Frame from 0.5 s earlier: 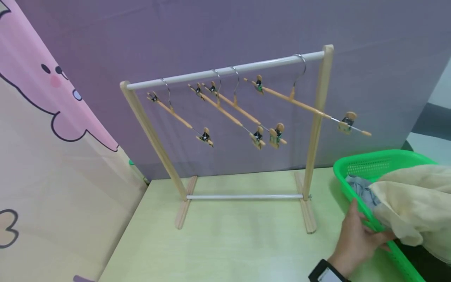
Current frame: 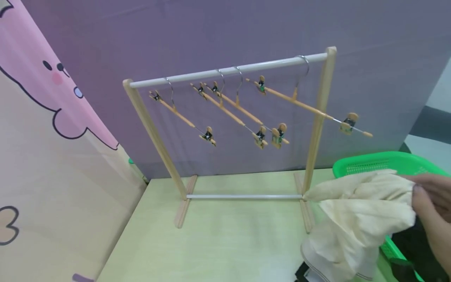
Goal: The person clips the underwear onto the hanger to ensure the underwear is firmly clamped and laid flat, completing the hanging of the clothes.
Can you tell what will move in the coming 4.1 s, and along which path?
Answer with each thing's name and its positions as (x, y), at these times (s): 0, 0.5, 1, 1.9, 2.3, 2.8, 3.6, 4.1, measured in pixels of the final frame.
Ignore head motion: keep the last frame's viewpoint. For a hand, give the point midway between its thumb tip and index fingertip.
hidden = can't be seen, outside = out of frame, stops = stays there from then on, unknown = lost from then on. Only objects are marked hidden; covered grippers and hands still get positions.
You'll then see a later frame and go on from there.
cream underwear: hidden (320, 215) (293, 218) (284, 238) (285, 231) (285, 231) (307, 225) (289, 218)

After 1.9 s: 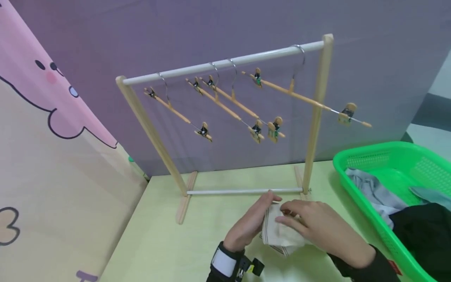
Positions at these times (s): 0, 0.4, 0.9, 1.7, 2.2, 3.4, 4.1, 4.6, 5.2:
cream underwear: (280, 233) (281, 226) (279, 226) (301, 219) (282, 213) (277, 246) stops
left hand: (277, 196) (277, 195) (278, 194) (259, 215) (223, 202) (242, 218) (248, 238) (185, 185) (178, 173)
right hand: (279, 215) (278, 225) (274, 212) (315, 185) (337, 183) (300, 206) (297, 225) (322, 175) (365, 120)

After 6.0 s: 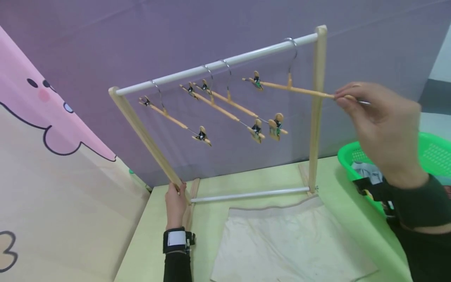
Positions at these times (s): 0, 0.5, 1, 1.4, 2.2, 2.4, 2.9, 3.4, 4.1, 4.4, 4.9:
wooden clip hanger: (295, 90) (309, 101) (310, 143) (301, 151) (287, 167) (280, 173) (266, 197) (270, 208) (270, 212) stops
left hand: (184, 183) (184, 183) (183, 186) (195, 198) (292, 246) (291, 252) (287, 263) (288, 263) (285, 267) (286, 267) (304, 207)
right hand: (339, 98) (365, 112) (352, 151) (339, 159) (321, 169) (315, 172) (300, 189) (301, 201) (303, 207) stops

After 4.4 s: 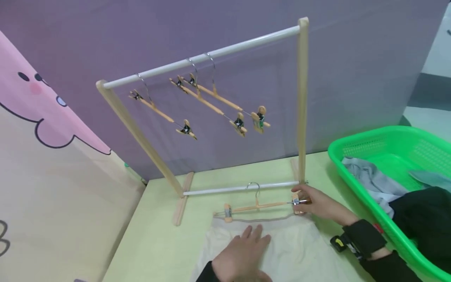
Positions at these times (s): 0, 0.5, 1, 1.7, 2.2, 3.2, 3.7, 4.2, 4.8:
left hand: (271, 258) (292, 201) (295, 202) (297, 197) (295, 190) (296, 191) (270, 188) (234, 197) (225, 220)
right hand: (292, 199) (291, 202) (292, 200) (302, 212) (297, 208) (299, 200) (309, 201) (309, 195) (247, 203)

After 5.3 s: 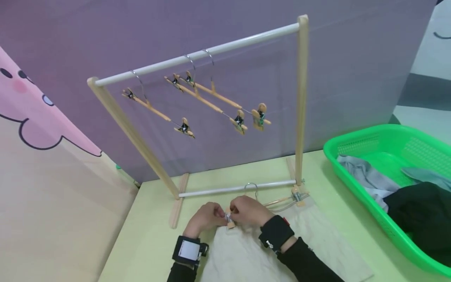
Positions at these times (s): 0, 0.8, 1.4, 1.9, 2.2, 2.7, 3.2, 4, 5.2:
cream underwear: (276, 254) (276, 254) (274, 254) (275, 254) (275, 255) (275, 254) (272, 250) (273, 248) (278, 238)
wooden clip hanger: (266, 205) (268, 203) (270, 200) (273, 202) (273, 203) (273, 203) (268, 202) (270, 201) (261, 187)
left hand: (227, 221) (231, 220) (233, 213) (233, 207) (233, 206) (233, 203) (233, 203) (233, 203) (231, 196)
right hand: (234, 217) (229, 208) (232, 199) (234, 196) (234, 197) (234, 197) (259, 194) (292, 208) (296, 188)

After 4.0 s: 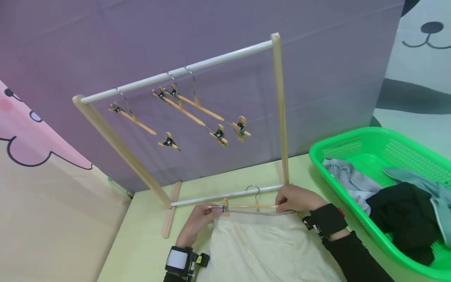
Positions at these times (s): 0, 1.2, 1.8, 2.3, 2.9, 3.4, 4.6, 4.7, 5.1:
cream underwear: (263, 252) (266, 243) (268, 225) (291, 188) (290, 181) (300, 161) (284, 142) (284, 143) (285, 140)
wooden clip hanger: (259, 206) (249, 193) (256, 181) (275, 151) (277, 143) (284, 122) (269, 94) stops
left hand: (223, 210) (221, 202) (218, 190) (155, 181) stops
right hand: (280, 212) (282, 192) (290, 176) (313, 159) (322, 154) (330, 145) (309, 116) (309, 115) (317, 122)

